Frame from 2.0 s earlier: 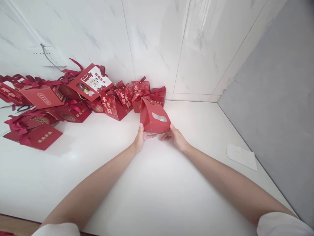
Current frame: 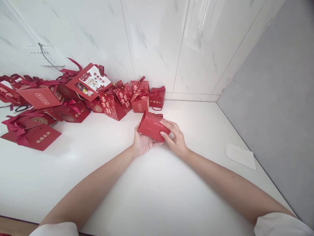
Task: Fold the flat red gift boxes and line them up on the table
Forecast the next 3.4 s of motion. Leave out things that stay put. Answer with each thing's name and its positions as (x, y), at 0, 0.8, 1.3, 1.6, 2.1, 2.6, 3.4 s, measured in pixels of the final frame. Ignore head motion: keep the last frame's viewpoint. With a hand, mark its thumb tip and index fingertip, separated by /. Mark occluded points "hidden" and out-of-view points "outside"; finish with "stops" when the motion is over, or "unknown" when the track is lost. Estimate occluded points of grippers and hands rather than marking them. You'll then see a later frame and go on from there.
plain red gift box with window: (153, 127) (155, 118) (161, 129) (165, 135) stops
left hand: (140, 122)/(159, 124) (150, 131)/(148, 118) (154, 135)/(156, 122) (155, 138)/(158, 127) (155, 138)/(159, 128) (156, 139)/(160, 126) (157, 141)/(160, 128)
right hand: (163, 133)/(160, 122) (161, 134)/(166, 119) (169, 125)/(179, 105) (184, 121)/(180, 123) (189, 128)/(186, 128) (189, 127)/(187, 132) (180, 142)/(183, 134)

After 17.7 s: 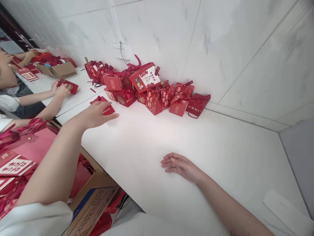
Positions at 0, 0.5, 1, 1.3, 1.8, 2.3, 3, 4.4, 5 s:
red floral gift box with gold characters: (154, 102) (154, 102) (156, 100) (182, 125) (183, 132) (179, 142) (180, 157) (193, 152) (188, 150)
right hand: (172, 159)/(165, 159) (171, 156)/(165, 156) (171, 156)/(165, 155) (190, 146)/(202, 135) (189, 139)/(194, 131) (191, 139)/(187, 142) (184, 148)/(182, 151) (220, 121)/(208, 121) (236, 127)/(231, 104)

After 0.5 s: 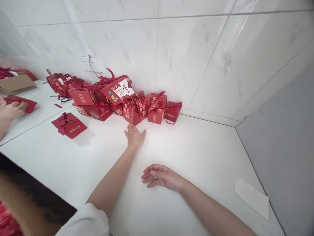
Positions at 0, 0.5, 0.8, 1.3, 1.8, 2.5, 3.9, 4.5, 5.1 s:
red floral gift box with gold characters: (131, 113) (133, 114) (159, 137) (162, 143) (159, 154) (158, 172) (166, 166) (161, 165) (167, 149)
left hand: (145, 129)/(132, 122) (141, 124)/(123, 112) (145, 147)/(137, 132) (152, 151)/(147, 133) (148, 149)/(147, 139) (156, 166)/(157, 164) (170, 150)/(164, 151) (173, 141)/(158, 146) (168, 122)/(158, 134)
right hand: (152, 172)/(146, 173) (152, 171)/(146, 171) (168, 156)/(177, 144) (167, 149)/(172, 140) (169, 149)/(167, 152) (159, 163)/(158, 166) (184, 132)/(175, 132) (194, 137)/(187, 117) (183, 135)/(173, 127)

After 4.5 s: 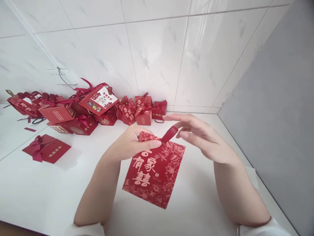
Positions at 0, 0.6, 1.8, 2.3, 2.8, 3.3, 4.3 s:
red floral gift box with gold characters: (154, 169) (157, 151) (161, 157) (156, 148) (156, 151) (159, 144) (158, 149)
left hand: (161, 142)/(148, 150) (152, 124)/(145, 138) (158, 140)/(157, 146) (152, 140)/(154, 143) (150, 141)/(152, 144) (155, 135)/(153, 121) (157, 140)/(156, 146)
right hand: (179, 133)/(168, 116) (168, 133)/(157, 128) (170, 141)/(160, 121) (166, 139)/(165, 142) (171, 144)/(168, 145) (170, 144)/(172, 146) (168, 140)/(165, 140)

